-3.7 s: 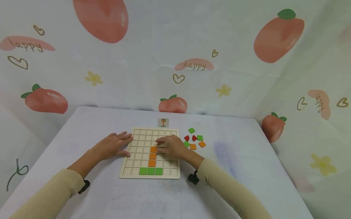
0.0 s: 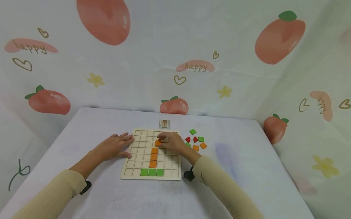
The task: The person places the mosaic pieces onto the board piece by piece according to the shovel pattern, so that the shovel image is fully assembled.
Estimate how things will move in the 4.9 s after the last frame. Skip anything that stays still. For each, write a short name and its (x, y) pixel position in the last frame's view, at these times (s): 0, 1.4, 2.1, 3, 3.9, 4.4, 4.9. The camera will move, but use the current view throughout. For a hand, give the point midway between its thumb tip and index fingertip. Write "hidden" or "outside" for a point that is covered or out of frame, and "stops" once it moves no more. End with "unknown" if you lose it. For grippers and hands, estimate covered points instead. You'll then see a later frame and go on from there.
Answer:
orange square tile: (196, 148) hidden (195, 148) (181, 143) (163, 143) stops
right hand: (155, 142) (168, 143) (194, 148) (180, 142) (161, 143) (160, 144) (164, 143)

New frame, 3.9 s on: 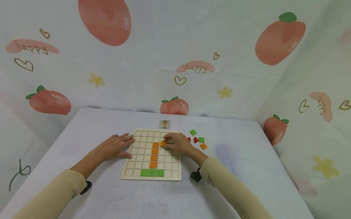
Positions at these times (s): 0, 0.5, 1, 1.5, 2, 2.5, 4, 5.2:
orange square tile: (185, 152) (185, 152) (185, 152) (185, 152) (185, 152) (185, 152) (160, 138) (157, 139)
right hand: (161, 143) (160, 144) (164, 144) (182, 148) (186, 153) (185, 152) (159, 137) (158, 137)

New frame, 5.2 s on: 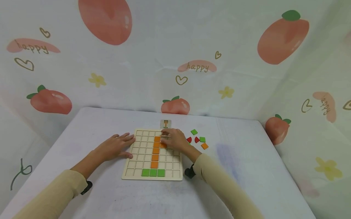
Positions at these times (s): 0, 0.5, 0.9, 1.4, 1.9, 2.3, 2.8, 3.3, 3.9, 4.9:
orange square tile: (205, 146) (205, 146) (205, 146) (205, 146) (205, 146) (200, 144) (183, 140) (163, 139) (153, 142) (150, 144)
right hand: (159, 137) (182, 137) (200, 141) (204, 145) (204, 145) (198, 143) (182, 139) (162, 138) (151, 140) (147, 143)

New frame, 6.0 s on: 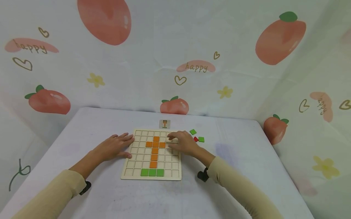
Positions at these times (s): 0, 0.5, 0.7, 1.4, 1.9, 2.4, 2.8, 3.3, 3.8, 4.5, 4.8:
green square tile: (187, 146) (187, 146) (187, 146) (186, 143) (177, 139) (166, 138) (163, 139) stops
right hand: (166, 142) (185, 146) (186, 146) (185, 144) (176, 138) (165, 137) (162, 138) (161, 138) (171, 136) (202, 138) (202, 138)

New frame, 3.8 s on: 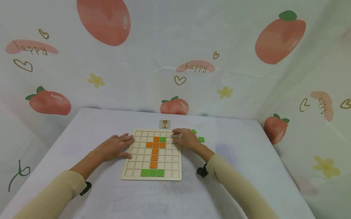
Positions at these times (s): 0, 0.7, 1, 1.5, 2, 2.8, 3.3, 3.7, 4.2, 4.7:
green square tile: (202, 139) (202, 139) (201, 139) (200, 138) (187, 134) (161, 132) (157, 133) stops
right hand: (171, 136) (202, 138) (202, 138) (200, 135) (187, 133) (161, 131) (156, 132) (156, 132) (156, 132) (176, 128)

